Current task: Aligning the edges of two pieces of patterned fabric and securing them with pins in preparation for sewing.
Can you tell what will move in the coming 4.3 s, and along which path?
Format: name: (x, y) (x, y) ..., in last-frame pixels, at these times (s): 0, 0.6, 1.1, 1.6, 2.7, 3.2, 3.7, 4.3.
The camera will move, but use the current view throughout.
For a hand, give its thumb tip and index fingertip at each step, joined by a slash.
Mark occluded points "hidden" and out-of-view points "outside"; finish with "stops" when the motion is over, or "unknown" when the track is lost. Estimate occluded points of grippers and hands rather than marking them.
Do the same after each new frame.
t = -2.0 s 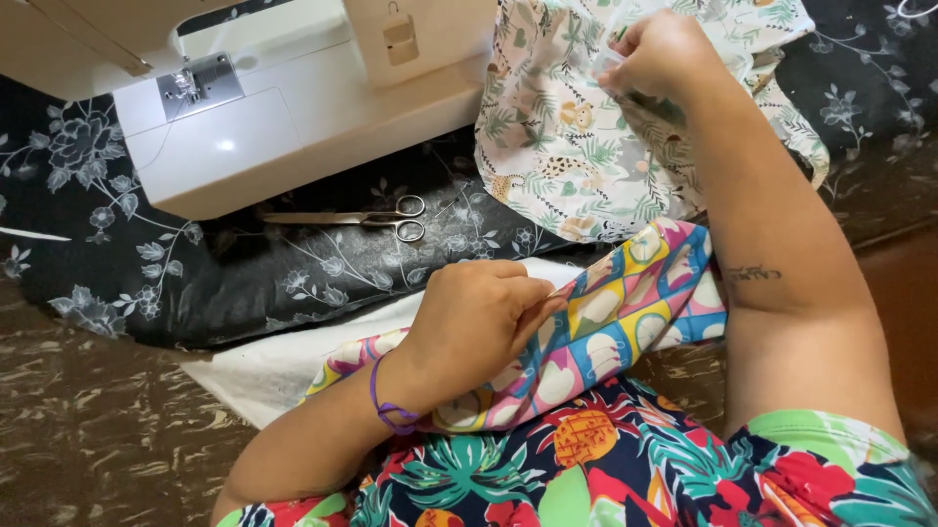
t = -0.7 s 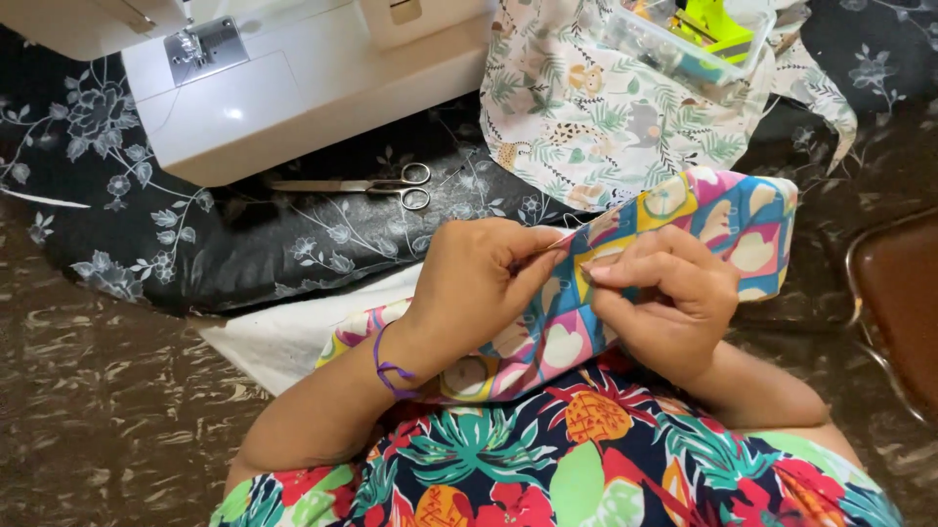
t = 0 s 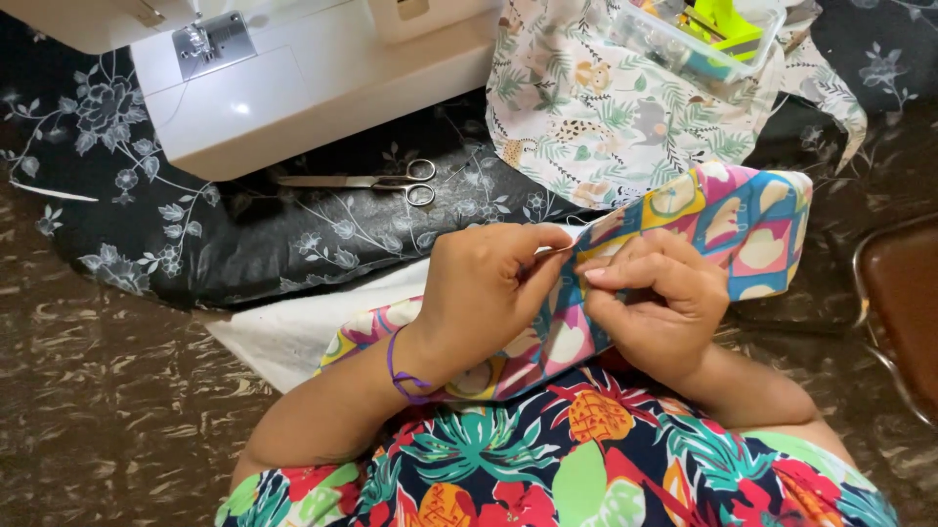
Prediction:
layered colorful checked and white-backed fabric: (560, 316) (561, 324) (561, 325) (554, 326) (544, 323) (542, 325) (561, 330) (534, 310)
left hand: (557, 252)/(571, 235) (560, 255)/(572, 244) (551, 270)/(567, 250) (554, 254)/(583, 255) (549, 265)/(572, 245) (543, 273)/(565, 244) (505, 352)/(524, 280) (348, 331)/(355, 298)
right hand: (581, 272)/(593, 276) (563, 260)/(581, 258) (584, 254)/(600, 251) (566, 256)/(592, 247) (569, 246)/(590, 248) (568, 245)/(588, 246) (646, 221)/(594, 201) (696, 209)/(687, 203)

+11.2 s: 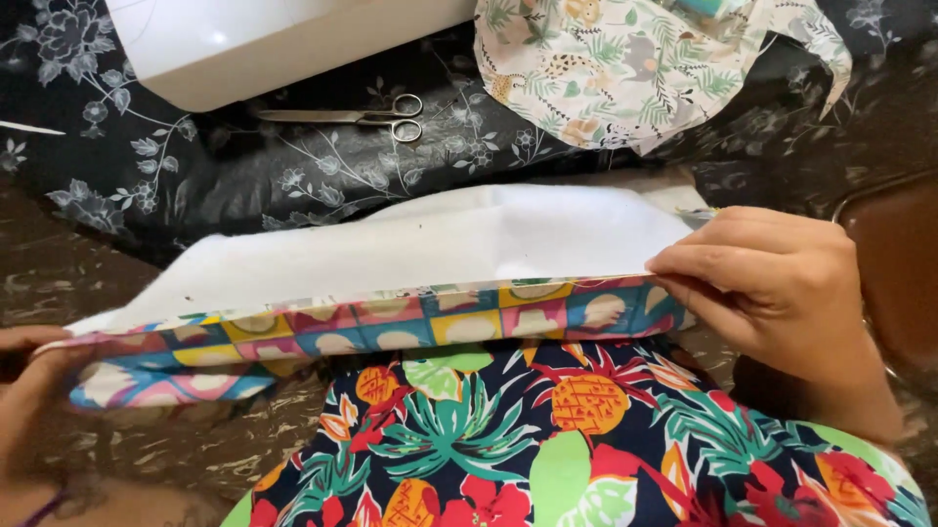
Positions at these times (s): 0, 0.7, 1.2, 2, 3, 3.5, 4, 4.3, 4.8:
layered colorful checked and white-backed fabric: (425, 285) (483, 290) (486, 284) (474, 285) (478, 281) (468, 280) (462, 261) stops
left hand: (120, 494)/(125, 338) (450, 339)/(438, 314) (461, 349)/(453, 331) (451, 339)/(421, 344) (459, 327)/(454, 328) (461, 332)/(456, 336) (452, 322)/(446, 326) (450, 318)/(446, 323) (449, 314)/(449, 315)
right hand: (653, 276)/(654, 267) (681, 290)/(669, 275) (679, 281)/(669, 271) (688, 293)/(683, 279) (688, 288)/(681, 282) (694, 2)/(690, 9) outside outside outside

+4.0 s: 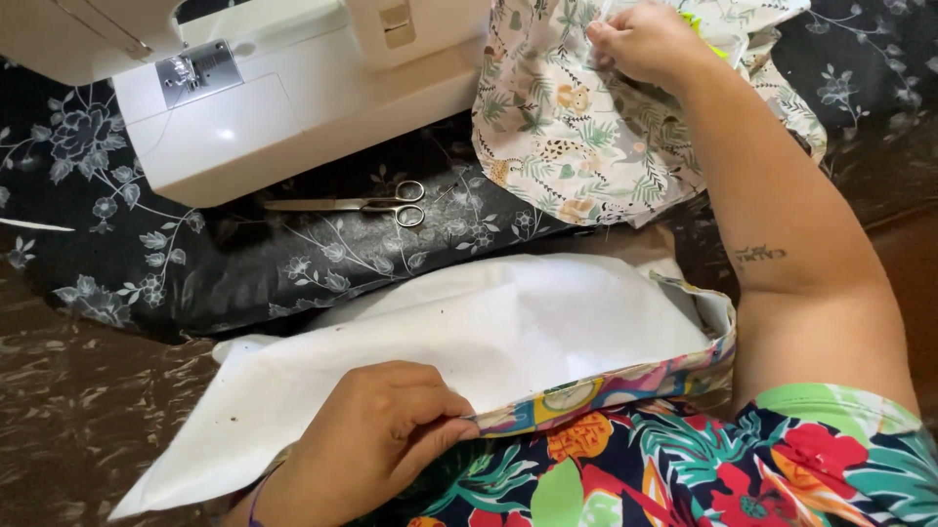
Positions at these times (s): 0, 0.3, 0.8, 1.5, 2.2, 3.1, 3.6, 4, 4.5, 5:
layered colorful checked and white-backed fabric: (484, 359) (481, 359) (487, 363) (489, 374) (499, 392) (483, 391) (494, 386) (508, 378) stops
small sewing pin: hidden hidden hidden (592, 417) (550, 419) (541, 422) (536, 423) (541, 429) hidden hidden
left hand: (479, 426)/(471, 425) (477, 423)/(472, 424) (476, 420)/(473, 415) (470, 390)/(467, 385) (489, 437)/(489, 425) (500, 469)/(506, 462) (497, 430)/(510, 417) (488, 431)/(530, 423) (493, 439)/(532, 439) (483, 457)/(518, 448)
right hand: (591, 26)/(594, 65) (589, 36)/(596, 67) (613, 30)/(628, 21) (620, 446)/(621, 425) (560, 439)/(563, 424) (546, 434)/(541, 413) (551, 431)/(571, 437) (568, 423)/(566, 438) (560, 446)/(548, 447) (563, 429)/(551, 404)

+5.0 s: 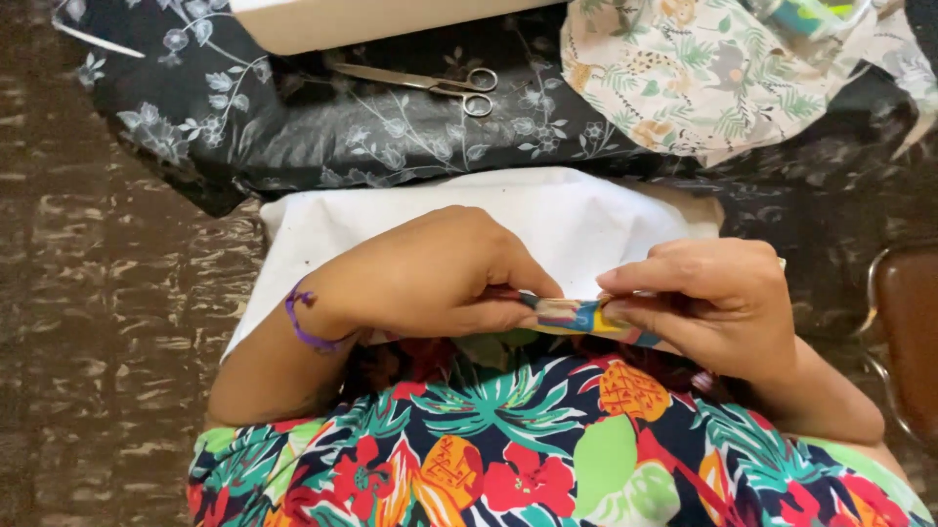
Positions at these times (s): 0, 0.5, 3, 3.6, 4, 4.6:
layered colorful checked and white-backed fabric: (564, 256) (562, 290) (661, 191) (641, 183) (600, 200) (625, 212)
left hand: (526, 318)/(560, 322) (497, 361)/(509, 317) (488, 191)/(486, 167) (395, 221)/(421, 202) (247, 108)/(249, 128) (477, 162)/(471, 158)
right hand: (612, 308)/(604, 282) (769, 324)/(723, 275) (936, 205)/outside (862, 196)/(869, 167) (816, 237)/(810, 227) (872, 206)/(860, 196)

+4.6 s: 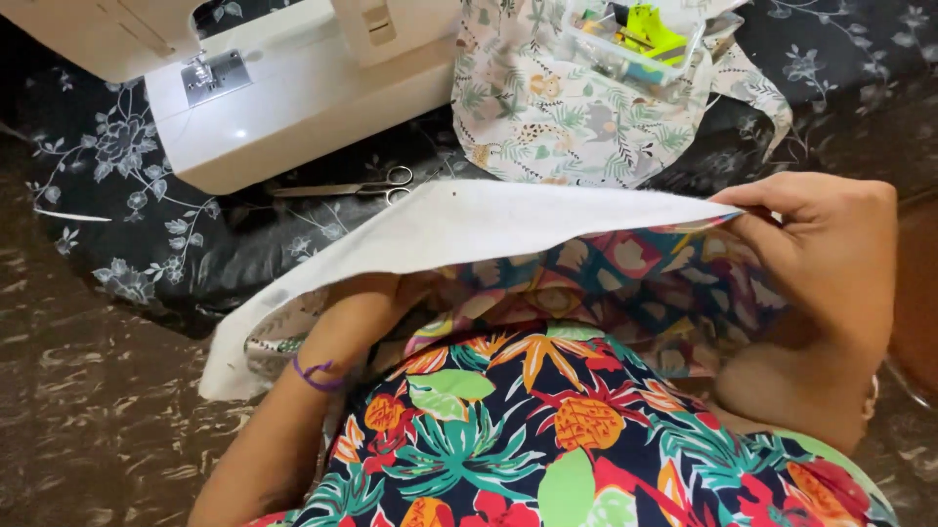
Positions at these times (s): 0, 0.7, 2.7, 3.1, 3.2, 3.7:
layered colorful checked and white-backed fabric: (542, 256) (479, 264) hidden (347, 267) (352, 282) (411, 252)
left hand: (413, 241)/(408, 239) (193, 219)/(224, 203) unknown
right hand: (726, 209)/(715, 203) (721, 189)/(712, 184) unknown

